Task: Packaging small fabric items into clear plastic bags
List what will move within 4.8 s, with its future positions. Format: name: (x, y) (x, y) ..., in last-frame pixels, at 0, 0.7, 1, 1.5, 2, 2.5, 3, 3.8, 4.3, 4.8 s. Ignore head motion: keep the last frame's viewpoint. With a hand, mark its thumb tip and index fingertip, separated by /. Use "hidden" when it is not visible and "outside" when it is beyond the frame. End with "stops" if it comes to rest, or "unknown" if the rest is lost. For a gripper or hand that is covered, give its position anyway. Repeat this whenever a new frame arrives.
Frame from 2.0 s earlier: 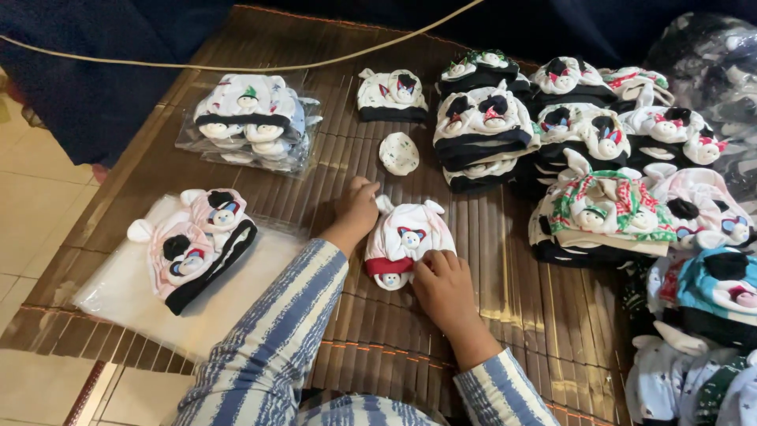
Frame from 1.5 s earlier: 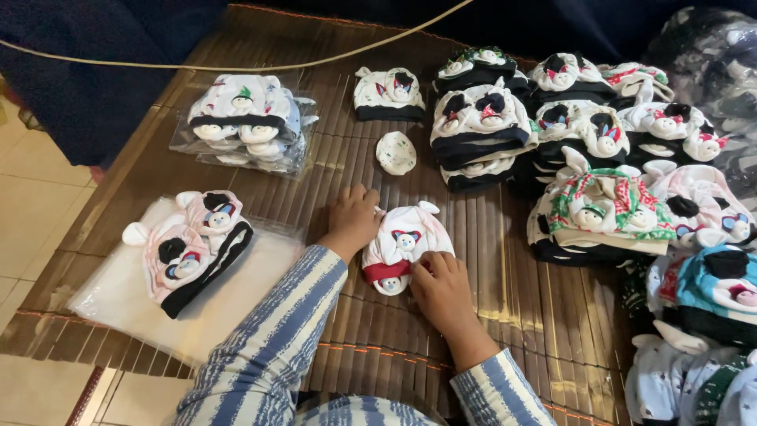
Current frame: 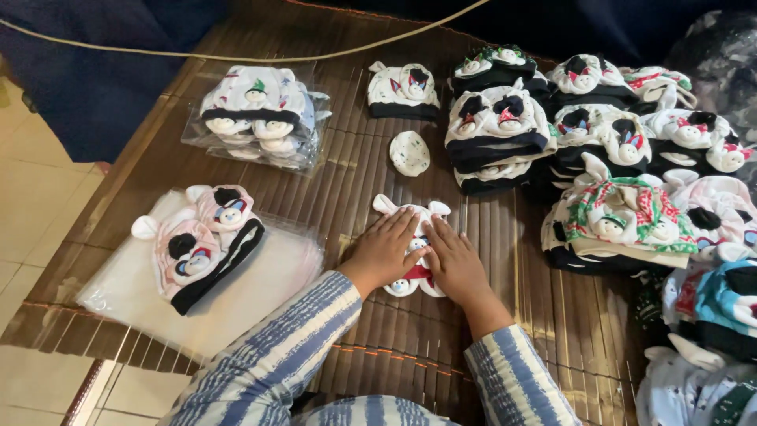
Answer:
white baby hat set with red band: (410, 246) (415, 248) (415, 248) (415, 248) (415, 248) (415, 248) (415, 248) (417, 247) (462, 260) (466, 264)
clear plastic bag: (203, 284) (203, 284) (203, 284) (203, 282) (240, 300) (389, 259) (361, 249) (357, 240) (347, 248) (349, 235)
left hand: (425, 251)/(418, 215) (265, 267)/(269, 241) (232, 271)/(247, 240) (239, 270)/(250, 239) (235, 264)/(246, 236) (219, 265)/(233, 241) (311, 297)/(328, 262) (352, 295)/(355, 259) (355, 302)/(354, 266) (442, 279)/(458, 268)
right hand: (426, 251)/(424, 223) (324, 300)/(316, 282) (275, 320)/(268, 315) (289, 304)/(280, 303) (321, 286)/(323, 284) (431, 244)/(432, 239) (350, 313)/(367, 301) (439, 261)/(458, 259) (488, 261)/(509, 254) (480, 269)/(504, 268)

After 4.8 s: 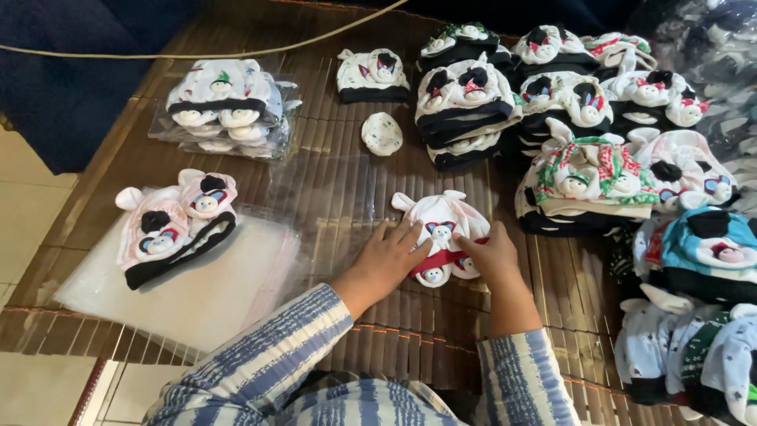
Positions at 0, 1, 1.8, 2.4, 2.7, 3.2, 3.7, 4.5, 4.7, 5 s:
white baby hat set with red band: (444, 235) (433, 228) (428, 229) (429, 231) (432, 229) (488, 221) (488, 237) (448, 297) (446, 280) (444, 270)
clear plastic bag: (324, 215) (324, 215) (332, 224) (325, 221) (329, 214) (360, 220) (358, 216) stops
left hand: (419, 250)/(433, 238) (437, 262)/(441, 258) (370, 274)/(377, 250) (304, 272)/(313, 268) (305, 256)/(309, 249) (365, 267)/(373, 254) (385, 269)/(377, 263) (383, 267)/(388, 256) (394, 273)/(397, 262) (378, 272)/(394, 244)
right hand: (458, 241)/(482, 238) (452, 244)/(460, 219) (439, 270)/(443, 230) (437, 266)/(444, 229) (441, 262)/(451, 229) (491, 253)/(513, 221) (497, 272)/(516, 237) (477, 327)/(468, 280) (465, 310)/(468, 271) (456, 294)/(471, 261)

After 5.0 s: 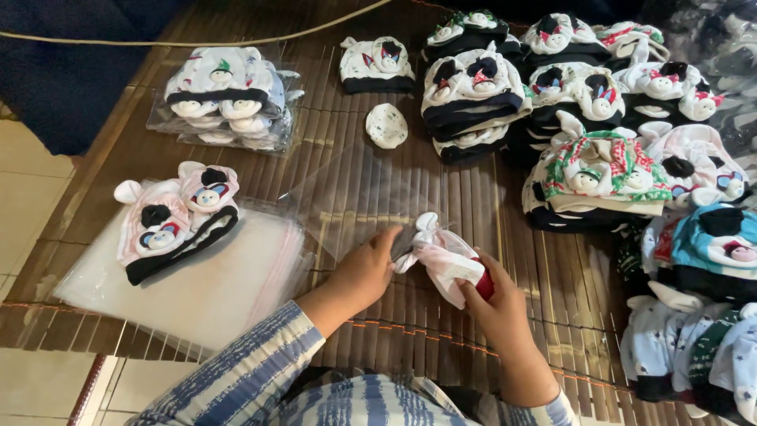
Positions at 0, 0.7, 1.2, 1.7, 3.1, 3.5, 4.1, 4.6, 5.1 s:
white baby hat set with red band: (450, 263) (452, 265) (416, 267) (423, 239) (415, 229) (411, 225) (406, 214) (404, 207) (401, 206)
clear plastic bag: (361, 207) (364, 201) (367, 209) (411, 225) (418, 233) (414, 232) (407, 226) (408, 227) (410, 232)
left hand: (384, 264)/(401, 236) (386, 257)/(394, 245) (392, 255)/(398, 243) (432, 279)/(438, 261) (441, 292)/(443, 268) (439, 294)/(445, 273) (437, 299)/(446, 273) (427, 304)/(441, 278) (360, 240)/(358, 215)
right hand: (462, 287)/(477, 254) (460, 278)/(481, 256) (426, 299)/(437, 262) (435, 283)/(459, 258) (417, 283)/(416, 250) (401, 260)/(390, 239) (384, 259)/(384, 227) (396, 256)/(395, 226) (440, 324)/(433, 315)

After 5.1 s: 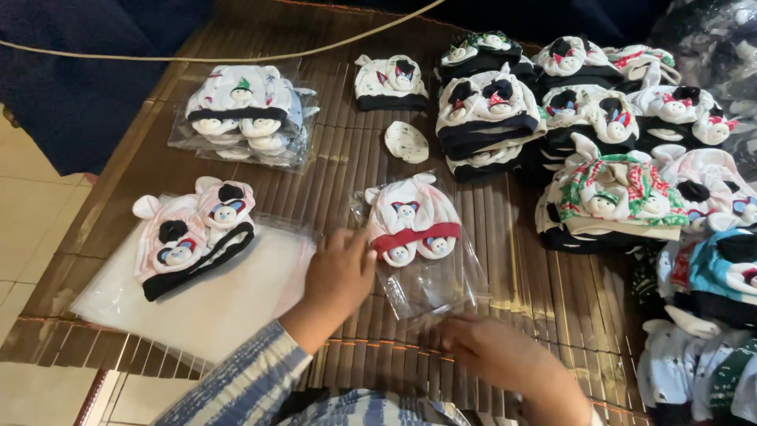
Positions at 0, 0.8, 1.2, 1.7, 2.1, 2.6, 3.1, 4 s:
clear plastic bag: (420, 248) (409, 255) (414, 259) (408, 256) stops
left hand: (371, 256)/(368, 231) (353, 225)/(348, 203) (402, 208)/(393, 181) (405, 218)/(393, 184) (398, 210)/(390, 183) (347, 252)/(341, 260) (354, 266)/(354, 262) (353, 265)/(353, 261)
right hand: (450, 342)/(443, 332) (465, 283)/(467, 280) (421, 206)/(426, 187) (413, 215)/(424, 189) (419, 216)/(433, 187) (462, 269)/(461, 269) (457, 276)/(456, 273) (459, 277)/(457, 272)

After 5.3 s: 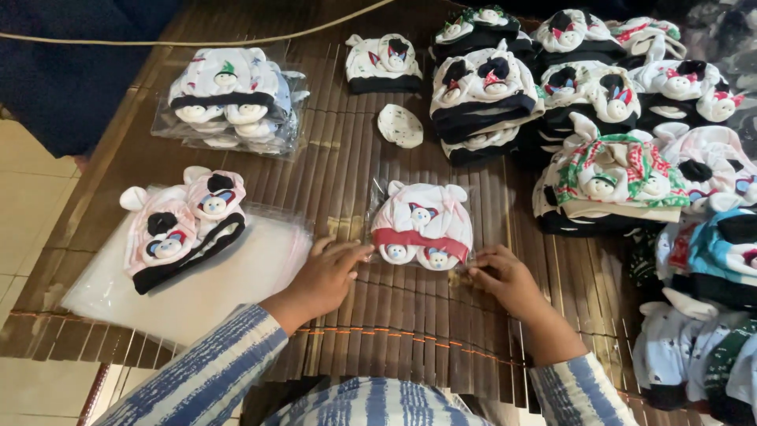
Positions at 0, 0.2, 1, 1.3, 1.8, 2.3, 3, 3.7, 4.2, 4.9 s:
left hand: (354, 270)/(372, 248) (362, 273)/(370, 238) (424, 213)/(418, 183) (423, 214)/(418, 184) (422, 213)/(418, 187) (422, 215)/(418, 190) (422, 215)/(416, 190) (398, 192)/(405, 176) (430, 220)/(423, 187) (429, 217)/(422, 190)
right hand: (469, 275)/(471, 268) (471, 266)/(475, 267) (427, 215)/(430, 189) (424, 214)/(428, 187) (423, 214)/(428, 187) (424, 216)/(426, 191) (425, 218)/(428, 193) (451, 202)/(447, 188) (421, 216)/(428, 191) (425, 219)/(430, 195)

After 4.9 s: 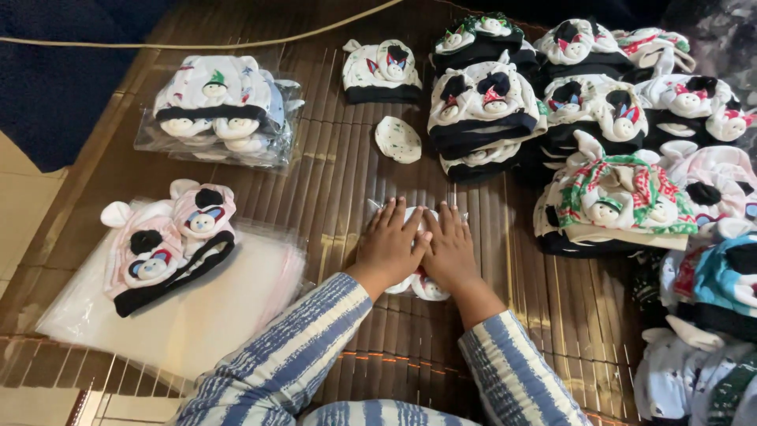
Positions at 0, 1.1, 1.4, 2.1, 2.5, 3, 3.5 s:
white baby hat set with red band: (419, 251) (407, 256) (410, 253) (368, 248) (322, 231) (324, 224) (325, 221)
clear plastic bag: (419, 252) (407, 258) (410, 254) (368, 248) (322, 232) (325, 225) (325, 222)
stack of bagged baby hat sets: (218, 110) (218, 110) (218, 110) (218, 110) (218, 110) (237, 117) (259, 88)
left hand: (426, 235)/(419, 207) (375, 227)/(368, 209) (357, 239)/(355, 253) (336, 242)/(336, 217) (258, 198)/(244, 180) (200, 154)/(272, 156) (234, 113)/(289, 119)
right hand: (422, 236)/(428, 210) (398, 307)/(395, 254) (401, 299)/(401, 250) (377, 313)/(377, 261) (341, 281)/(325, 239) (340, 282)/(320, 241) (336, 278)/(319, 237)

